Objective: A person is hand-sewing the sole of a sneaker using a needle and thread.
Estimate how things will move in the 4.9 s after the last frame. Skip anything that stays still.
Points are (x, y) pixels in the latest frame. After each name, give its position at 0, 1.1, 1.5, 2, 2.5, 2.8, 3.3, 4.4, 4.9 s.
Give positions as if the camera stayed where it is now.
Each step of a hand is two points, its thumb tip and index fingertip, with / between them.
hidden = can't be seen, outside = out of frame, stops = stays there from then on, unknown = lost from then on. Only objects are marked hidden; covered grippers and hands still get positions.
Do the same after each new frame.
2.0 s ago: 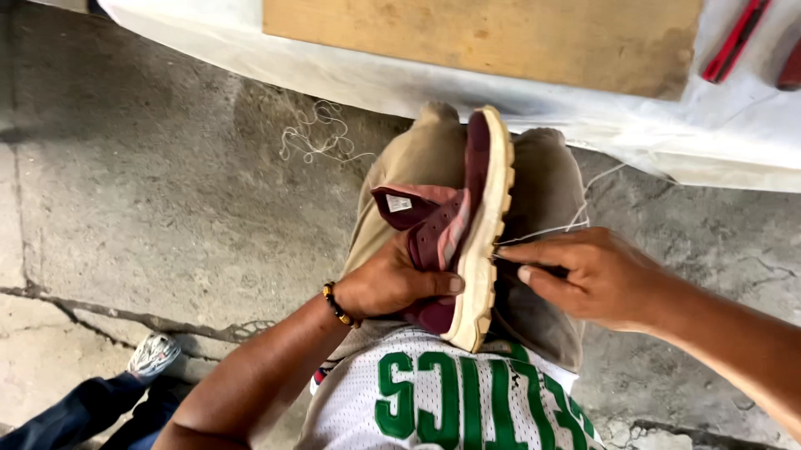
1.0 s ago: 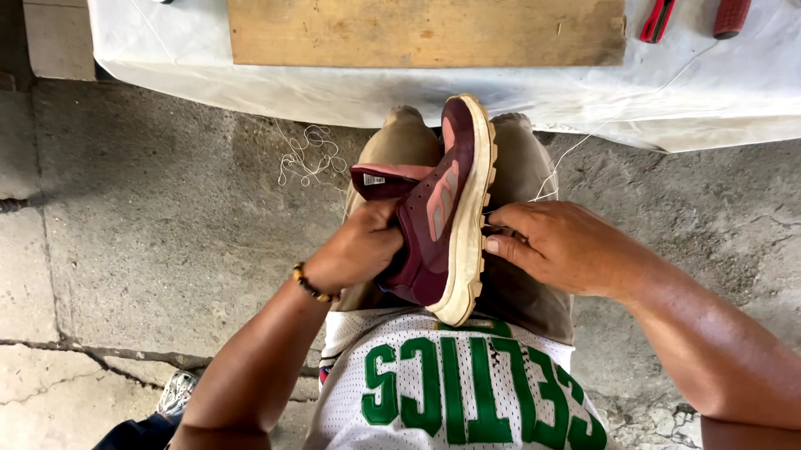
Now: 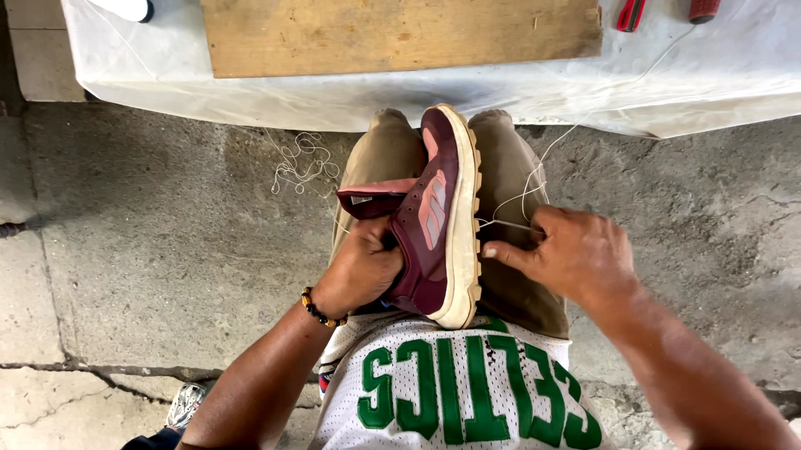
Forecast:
sewing awl with dark handle: (532, 230) (503, 221) (517, 226) (715, 257) (575, 232) (499, 219) (605, 138) (515, 195) (516, 209)
white sewing thread: (501, 217) (472, 221) (479, 224) (500, 204) (503, 223) (480, 207) (505, 180) (497, 167) (516, 182)
left hand: (422, 238)/(438, 223) (346, 237)/(328, 259) (348, 237)/(325, 261) (350, 233)/(323, 256) (349, 226)/(339, 240) (331, 204)/(330, 197) (440, 215)/(442, 209) (523, 133)/(527, 146) (535, 146)/(526, 112)
right hand: (488, 255)/(542, 250) (505, 221)/(496, 216) (530, 229)/(508, 218) (714, 224)/(736, 216) (670, 165)/(643, 150) (485, 232)/(475, 202) (572, 148)/(575, 113) (492, 206)/(504, 188) (664, 136)/(715, 80)

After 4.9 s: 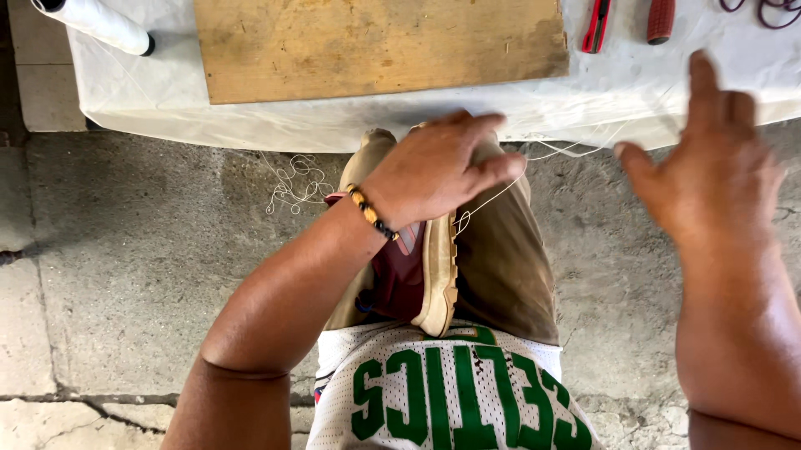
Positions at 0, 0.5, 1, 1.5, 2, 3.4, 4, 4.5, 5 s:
maroon sneaker with cream sole: (419, 247) (419, 230) (411, 227) (413, 232) (409, 231) (400, 230) (405, 229) (408, 235) (402, 234)
sewing awl with dark handle: (500, 215) (502, 230) (466, 227) (470, 231) (475, 237) (480, 216) (479, 231) (479, 243) (465, 237)
white sewing thread: (501, 191) (466, 228) (454, 231) (461, 237) (461, 236) (456, 232) (488, 240) (462, 238) (453, 237)
left hand: (511, 154)/(503, 124) (401, 258)/(385, 223) (391, 250)/(390, 234) (384, 250)/(391, 248) (330, 241)/(310, 266) (400, 263)/(406, 252) (408, 255)/(410, 254) (270, 207)/(283, 240) (259, 199)/(260, 228)
right hand: (632, 142)/(673, 91) (482, 239)/(479, 244) (464, 245)/(472, 264) (438, 257)/(459, 276) (439, 267)/(462, 263) (472, 233)/(473, 249) (436, 280)/(458, 299) (437, 280)/(458, 267) (434, 288)/(456, 270)

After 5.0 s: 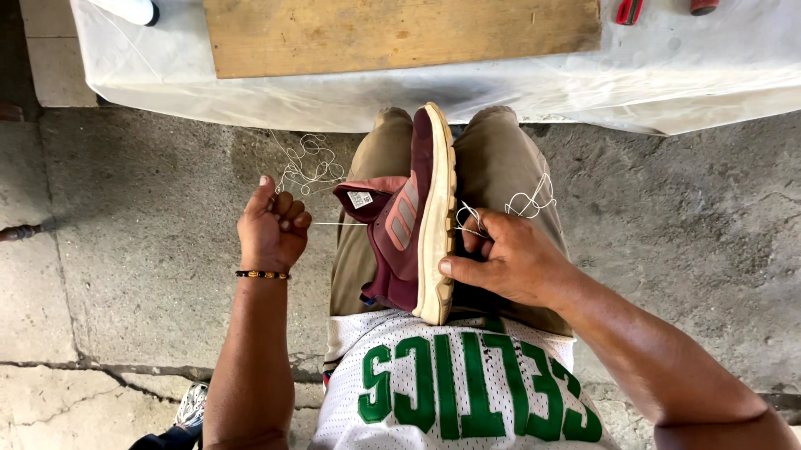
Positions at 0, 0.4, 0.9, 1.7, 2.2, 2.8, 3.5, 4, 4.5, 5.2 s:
maroon sneaker with cream sole: (414, 217) (423, 217) (417, 214) (414, 212) (415, 212) (413, 210) (390, 201) (412, 203) (422, 220) (428, 217)
sewing awl with dark handle: (481, 222) (569, 194) (557, 246) (570, 253) (518, 250) (517, 242) (490, 239) (509, 232) (497, 231) (510, 232)
white sewing thread: (467, 222) (500, 218) (497, 212) (497, 212) (497, 212) (497, 212) (497, 212) (497, 212) (366, 232) (501, 211)
left hand: (269, 178)/(270, 208) (299, 186)/(284, 174) (413, 262)/(422, 219) (411, 262)/(420, 221) (413, 264)/(421, 219) (426, 266)/(434, 233) (424, 257)/(426, 231) (415, 248)/(414, 238) (343, 240)/(357, 239) (425, 242)/(440, 234)
right hand: (446, 274)/(469, 257) (560, 172)/(570, 139) (562, 257)/(530, 220) (574, 273)/(545, 232) (522, 267)/(497, 237) (531, 257)/(495, 232) (481, 248)/(451, 234) (499, 237)/(483, 225) (485, 234)/(477, 234) (480, 248)/(523, 245)

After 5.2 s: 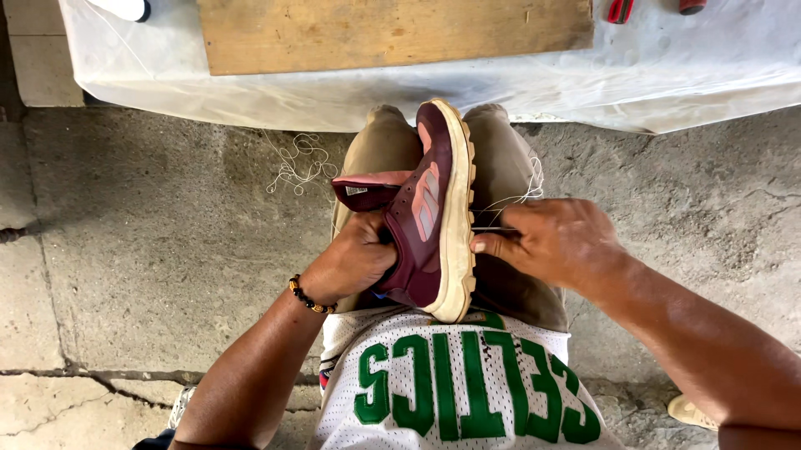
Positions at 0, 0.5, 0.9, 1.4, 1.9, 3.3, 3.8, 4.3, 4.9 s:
sewing awl with dark handle: (507, 230) (542, 237) (513, 239) (504, 226) (537, 234) hidden (598, 183) (510, 237) (511, 227)
white sewing thread: (498, 210) (492, 220) (473, 223) (479, 226) (494, 220) (470, 205) (486, 208) (472, 217) (475, 219)
left hand: (425, 241)/(439, 232) (399, 235)/(403, 242) (346, 227)/(338, 247) (346, 215)/(341, 233) (418, 213)/(414, 192) (402, 125)/(408, 125) (471, 145)/(484, 135) (355, 216)/(362, 232) (321, 237)/(321, 253)
right hand: (478, 247)/(520, 243) (537, 217)/(521, 259) (498, 245)/(483, 229) (515, 225)/(496, 218) (533, 239)/(510, 233) (771, 55)/(790, 124) (578, 168)/(583, 189) (497, 230)/(481, 201) (479, 240)/(481, 205)

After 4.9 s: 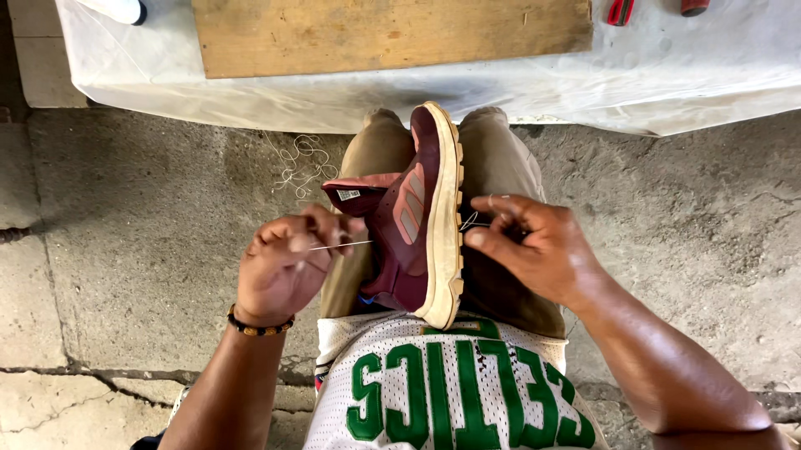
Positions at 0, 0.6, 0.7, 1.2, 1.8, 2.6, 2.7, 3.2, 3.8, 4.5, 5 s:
maroon sneaker with cream sole: (419, 219) (409, 214) (407, 214) (410, 220) (408, 239) (406, 227) (405, 225) (402, 226) (408, 229) (380, 240) (378, 224)
sewing awl with dark handle: (507, 229) (473, 227) (469, 226) (492, 230) (553, 177) (511, 271) (511, 270) (512, 269) (530, 261) (524, 252) (500, 248)
white sewing thread: (469, 221) (460, 231) (456, 233) (344, 235) (493, 213) stops
left hand: (313, 239)/(313, 256) (340, 229)/(315, 246) (332, 227)/(306, 247) (307, 236)/(307, 234) (423, 280)/(431, 241) (402, 277)/(412, 236) (402, 277)/(410, 234) (403, 277)/(411, 233) (419, 277)/(428, 240) (428, 279)/(438, 236) (429, 276)/(443, 236)
right hand: (474, 243)/(477, 207) (441, 246)/(463, 242) (440, 247)/(462, 245) (471, 240)/(476, 228) (539, 187)/(526, 161) (513, 281)/(490, 252) (511, 277)/(488, 251) (513, 275)/(489, 253) (536, 278)/(502, 245) (526, 263)/(494, 247) (494, 259)/(464, 246)

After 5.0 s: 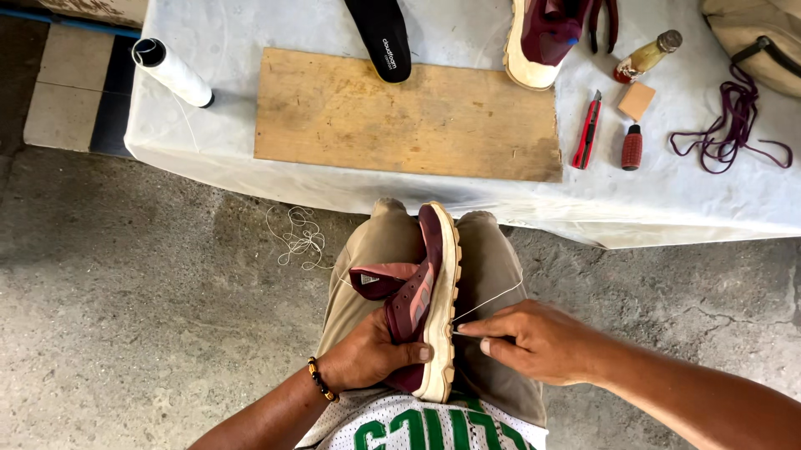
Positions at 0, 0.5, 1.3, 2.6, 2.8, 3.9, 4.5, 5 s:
sewing awl with dark handle: (491, 335) (484, 328) (504, 328) (483, 331) (481, 333) (511, 333) (553, 329) (540, 329)
white sewing thread: (488, 301) (488, 301) (494, 294) (506, 295) (502, 296) (489, 303) stops
left hand: (432, 354)/(443, 319) (431, 348)/(440, 320) (383, 317)/(380, 319) (414, 334)/(445, 316) (412, 331)/(439, 326) (411, 323)/(426, 313) (425, 339)/(434, 314) (389, 326)/(401, 323)
right hand: (485, 344)/(458, 330) (471, 339)/(448, 324) (488, 331)/(475, 317) (469, 347)/(476, 333) (471, 356)/(472, 332) (475, 354)/(501, 340) (552, 282)/(545, 308) (541, 293)/(529, 312)

